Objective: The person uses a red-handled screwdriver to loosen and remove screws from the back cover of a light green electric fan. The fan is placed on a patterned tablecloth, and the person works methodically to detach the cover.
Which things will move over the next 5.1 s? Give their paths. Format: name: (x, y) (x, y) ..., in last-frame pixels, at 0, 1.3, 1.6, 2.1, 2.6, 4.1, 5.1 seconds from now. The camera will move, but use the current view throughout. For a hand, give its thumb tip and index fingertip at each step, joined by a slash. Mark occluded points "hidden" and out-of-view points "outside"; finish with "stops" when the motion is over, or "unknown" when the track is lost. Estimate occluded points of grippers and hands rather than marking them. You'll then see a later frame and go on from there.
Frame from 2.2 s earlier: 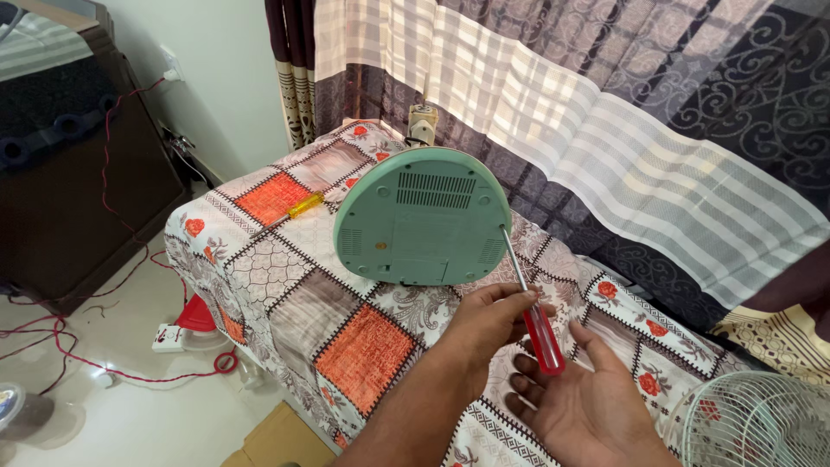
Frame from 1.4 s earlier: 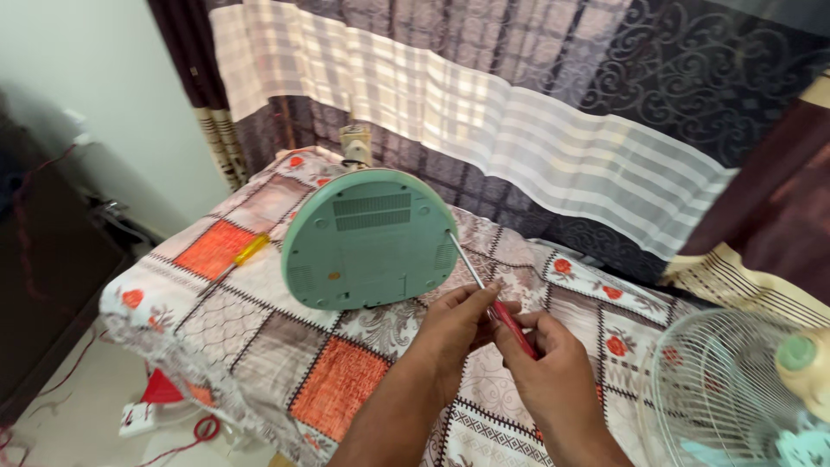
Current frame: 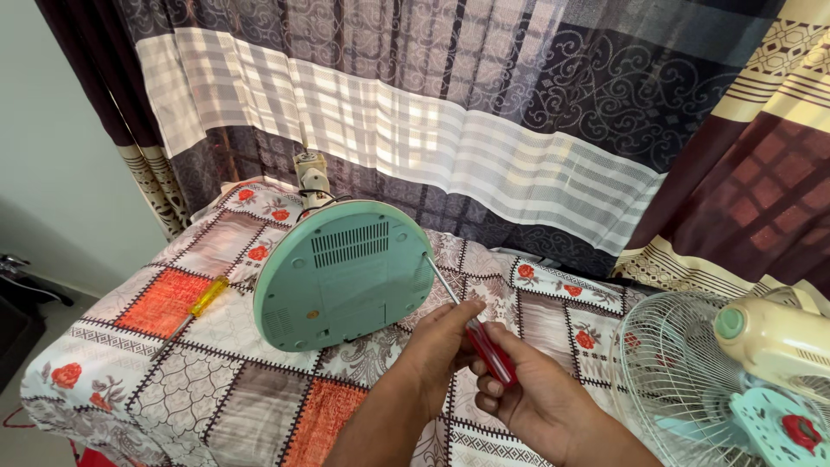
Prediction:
right hand: (495, 325)/(472, 345) (508, 316)/(485, 344) (501, 324)/(478, 346) (486, 325)/(475, 345) (473, 359)/(485, 324) (487, 365)/(490, 322) (502, 333)/(495, 357)

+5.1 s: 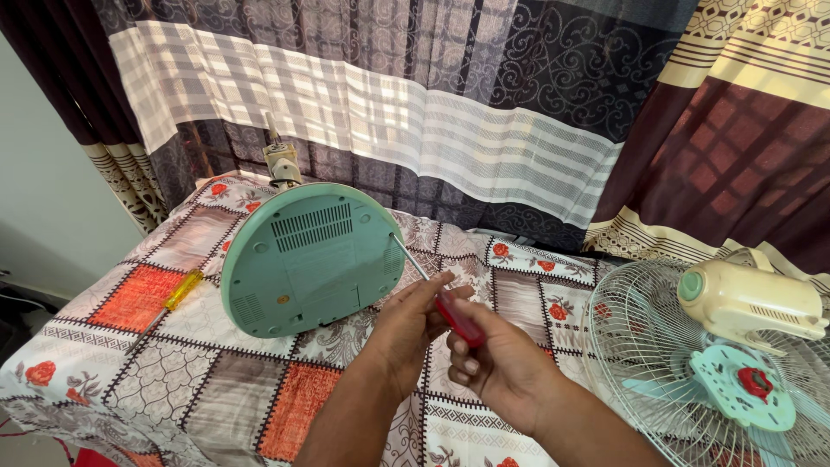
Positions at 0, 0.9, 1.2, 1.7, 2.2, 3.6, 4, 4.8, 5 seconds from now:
red-handled screwdriver: (442, 297) (442, 294) (438, 302) (455, 294) (460, 293) (444, 291) (446, 290) (449, 283) (444, 279)
left hand: (442, 275)/(454, 279) (434, 276)/(446, 275) (439, 279)/(448, 286) (453, 290)/(454, 288) (452, 291)/(460, 292) (433, 282)/(437, 282) (434, 282)/(436, 280) (428, 265)/(437, 273) (424, 246)/(437, 259)
right hand: (466, 303)/(459, 327) (438, 308)/(449, 304) (466, 305)/(453, 320) (485, 294)/(473, 317) (491, 295)/(487, 317) (476, 294)/(468, 315) (476, 294)/(464, 315) (477, 283)/(465, 309) (473, 281)/(465, 306)

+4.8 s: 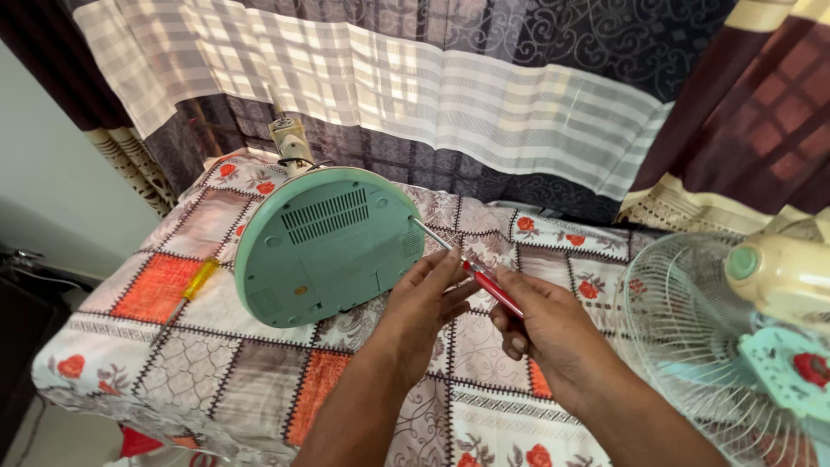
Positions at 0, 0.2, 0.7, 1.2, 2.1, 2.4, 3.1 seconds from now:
red-handled screwdriver: (472, 270) (467, 266) (470, 268) (467, 267) (463, 270) (454, 279) (449, 285)
left hand: (449, 251)/(458, 257) (444, 230)/(458, 243) (419, 226)/(440, 228) (426, 232)/(446, 233) (454, 253)/(446, 243) (446, 257)/(443, 249) (437, 261)/(442, 253)
right hand: (505, 271)/(492, 299) (500, 268)/(492, 296) (499, 262)/(478, 264) (499, 264)/(486, 288) (468, 293)/(473, 282) (459, 314)/(463, 270) (474, 313)/(460, 344)

